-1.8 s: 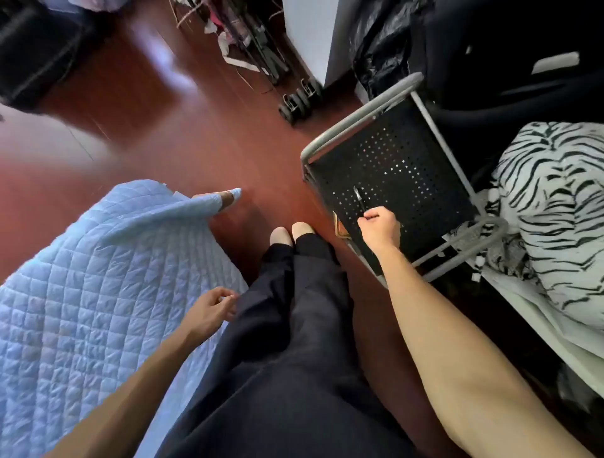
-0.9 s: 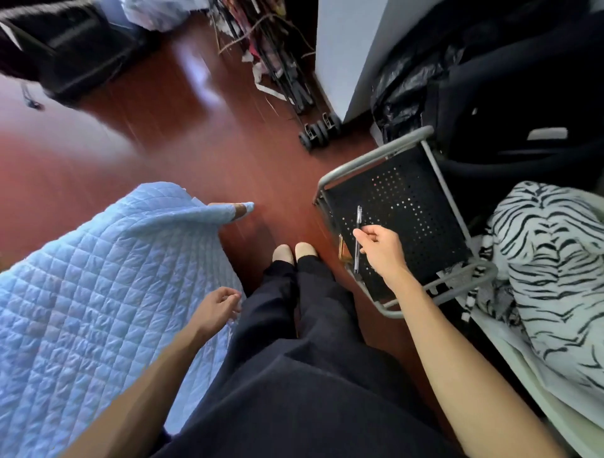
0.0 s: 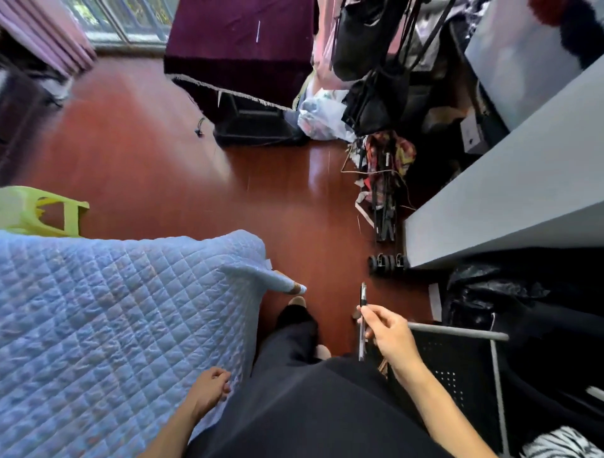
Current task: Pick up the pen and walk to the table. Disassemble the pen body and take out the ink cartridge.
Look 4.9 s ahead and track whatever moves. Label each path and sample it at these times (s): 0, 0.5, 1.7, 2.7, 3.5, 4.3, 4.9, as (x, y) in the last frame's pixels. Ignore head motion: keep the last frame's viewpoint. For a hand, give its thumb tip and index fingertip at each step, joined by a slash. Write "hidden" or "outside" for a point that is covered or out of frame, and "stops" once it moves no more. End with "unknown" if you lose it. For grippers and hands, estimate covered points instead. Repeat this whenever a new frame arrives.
clear pen barrel with black grip: (362, 326) (348, 231) (275, 72) outside outside (227, 34) (226, 28)
clear pen cap with black clip: (363, 293) (350, 201) (268, 48) outside outside (230, 22) (230, 17)
left hand: (224, 381)/(226, 390) (254, 247)/(258, 249) (198, 145)/(202, 144) (160, 61)/(163, 59) outside (228, 27)/(231, 29) (227, 23)/(230, 25)
right hand: (363, 311)/(356, 314) (349, 219)/(342, 221) (274, 64)/(268, 67) outside outside (228, 37)/(230, 32) (233, 25)/(231, 23)

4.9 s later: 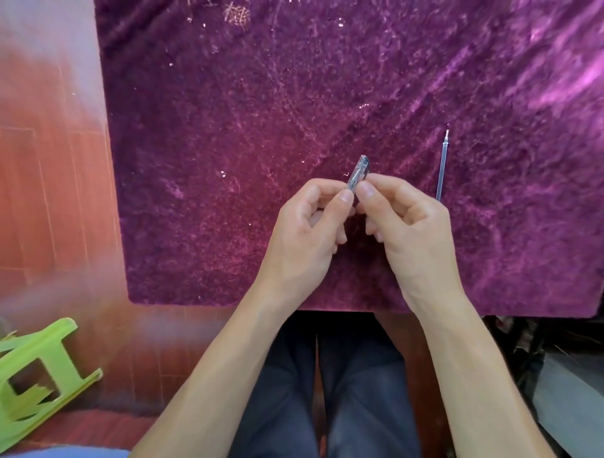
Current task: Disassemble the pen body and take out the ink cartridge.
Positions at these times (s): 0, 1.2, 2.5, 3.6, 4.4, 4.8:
clear pen barrel with black grip: (338, 215) (355, 186) (325, 163) (359, 208) (359, 210) (355, 200)
clear pen cap with black clip: (359, 171) (377, 140) (383, 51) stops
small silver pen nose cone: hidden hidden (331, 98) (394, 165) (396, 169) (390, 157)
left hand: (344, 195)/(355, 197) (367, 155)/(375, 179) (329, 124)/(346, 119) (376, 188)/(384, 179) (373, 189)/(378, 183) (368, 174)/(378, 173)
right hand: (364, 192)/(357, 184) (382, 153)/(367, 152) (389, 41)/(390, 37) (387, 163)/(389, 173) (396, 166)/(389, 172) (395, 154)/(386, 156)

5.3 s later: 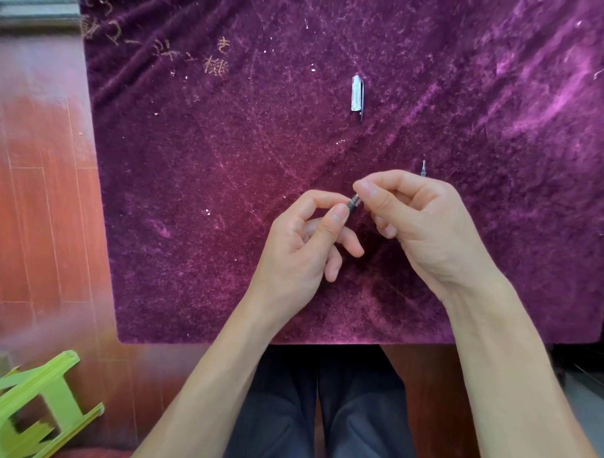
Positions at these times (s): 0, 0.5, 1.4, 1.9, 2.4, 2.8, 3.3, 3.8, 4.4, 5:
clear pen barrel with black grip: (331, 233) (327, 231) (327, 205) (333, 199) (335, 199) (338, 204) (337, 239) (328, 259) (308, 270) (299, 258)
small silver pen nose cone: (361, 192) (357, 187) (382, 127) (381, 86) (380, 95) stops
thin pen ink cartridge: hidden hidden hidden hidden hidden hidden (353, 194) (344, 209) (342, 171) (380, 180)
left hand: (339, 208)/(352, 207) (334, 204)/(347, 204) (336, 182)/(348, 175) (337, 176)/(351, 171) (340, 170)/(353, 169) (342, 175)/(354, 173) (334, 213)/(351, 214) (325, 231)/(343, 233) (307, 244)/(327, 245) (298, 234)/(317, 234)
right hand: (363, 187)/(357, 191) (362, 183)/(354, 188) (392, 127)/(382, 121) (388, 86)/(385, 78) (383, 100)/(380, 89) (395, 99)/(400, 74) (362, 196)/(356, 193) (360, 182)/(354, 187) (367, 107)/(357, 118) (404, 119)/(395, 127)

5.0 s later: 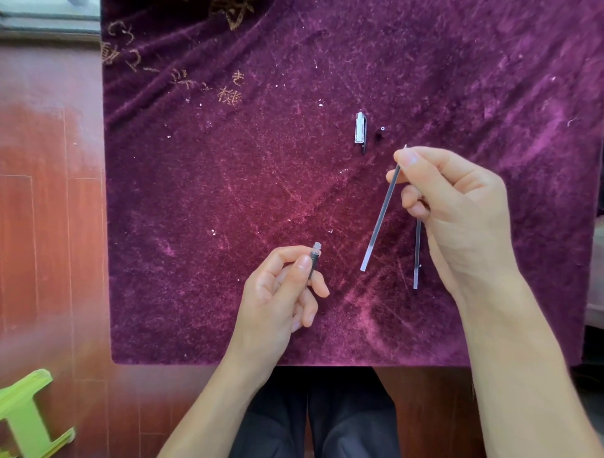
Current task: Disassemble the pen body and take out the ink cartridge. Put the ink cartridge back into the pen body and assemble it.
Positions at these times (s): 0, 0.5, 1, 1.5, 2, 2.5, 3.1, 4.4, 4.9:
clear pen barrel with black grip: (305, 281) (313, 285) (341, 277) (345, 266) (338, 265) (327, 265) (315, 267) (317, 275) (319, 261)
thin pen ink cartridge: (383, 210) (513, 246) (518, 247) hidden hidden hidden (512, 243) stops
thin pen ink cartridge: (417, 246) (417, 246) (417, 246) (419, 241) (420, 240) (417, 206) (389, 202) (382, 202) (352, 212)
left hand: (305, 258)/(322, 258) (314, 253)/(330, 251) (342, 243)/(358, 242) (345, 241)/(358, 237) (336, 240)/(351, 237) (329, 238)/(343, 239) (320, 247)/(333, 244) (326, 255)/(338, 255) (324, 240)/(336, 238)
right hand: (407, 156)/(397, 163) (519, 194)/(521, 201) (516, 200)/(519, 206) (419, 197)/(427, 209) (412, 196)/(421, 207) (469, 158)/(459, 172) (437, 177)/(429, 187) (423, 164)/(421, 166) (378, 186)/(372, 191)

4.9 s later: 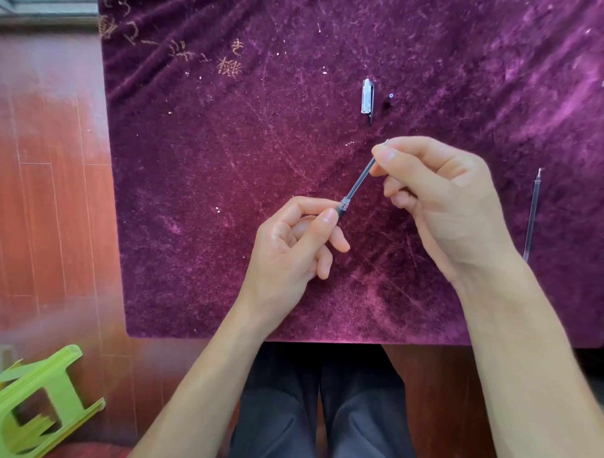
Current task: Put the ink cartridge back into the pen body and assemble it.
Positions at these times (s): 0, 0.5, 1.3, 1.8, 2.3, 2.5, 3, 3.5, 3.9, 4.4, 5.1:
clear pen barrel with black grip: (322, 236) (320, 225) (326, 201) (330, 199) (327, 215) (326, 218) (323, 229) (322, 231) (324, 232) (331, 237) (340, 238)
small silver pen nose cone: (391, 97) (391, 97) (391, 97) (389, 98) (359, 157) (352, 165) (350, 188) (343, 189) (344, 191) (355, 196) (363, 196)
left hand: (327, 214)/(340, 212) (325, 202)/(340, 201) (328, 180)/(342, 180) (331, 175)/(344, 176) (330, 192)/(341, 192) (328, 196)/(339, 195) (327, 208)/(340, 207) (322, 206)/(338, 206) (326, 209)/(340, 207) (336, 214)/(351, 213) (342, 215)/(356, 215)
right hand: (383, 156)/(377, 161) (356, 183)/(350, 183) (396, 103)/(397, 92) (399, 96)/(395, 89) (367, 157)/(361, 153) (360, 165)/(353, 162) (358, 187)/(347, 191) (343, 185)/(335, 188) (357, 182)/(335, 185) (364, 193)/(344, 192) (373, 194)/(358, 196)

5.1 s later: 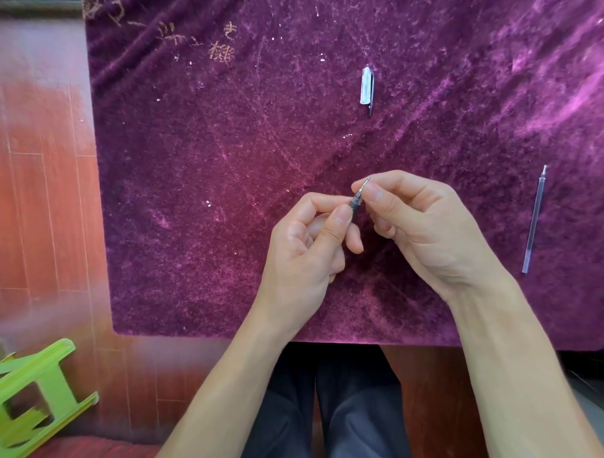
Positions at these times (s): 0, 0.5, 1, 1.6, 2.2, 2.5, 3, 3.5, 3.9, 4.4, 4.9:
clear pen barrel with black grip: (335, 235) (333, 221) (319, 203) (312, 196) (318, 208) (320, 226) (330, 229) (329, 236) (324, 238) (320, 255) (339, 264)
clear pen cap with black clip: (367, 87) (367, 87) (367, 87) (363, 86) (384, 112) (379, 144) (374, 163) (370, 178) (361, 177) (353, 197) (347, 203)
small silver pen nose cone: (361, 191) (362, 178) (337, 154) (329, 148) (348, 149) (356, 171) hidden hidden hidden hidden hidden
left hand: (338, 211)/(353, 211) (346, 201)/(352, 195) (324, 178)/(333, 173) (317, 172)/(325, 168) (326, 179)/(342, 168) (327, 197)/(345, 186) (334, 202)/(345, 200) (342, 217)/(346, 209) (332, 219)/(341, 212) (327, 235)/(335, 232) (345, 241)/(344, 240)
right hand: (371, 189)/(355, 191) (368, 176)/(359, 182) (382, 92)/(380, 81) (358, 82)/(363, 58) (391, 103)/(390, 90) (387, 140)/(388, 123) (381, 166)/(386, 144) (383, 172)/(383, 164) (372, 169)/(373, 161) (362, 193)/(360, 183) (358, 202)/(359, 189)

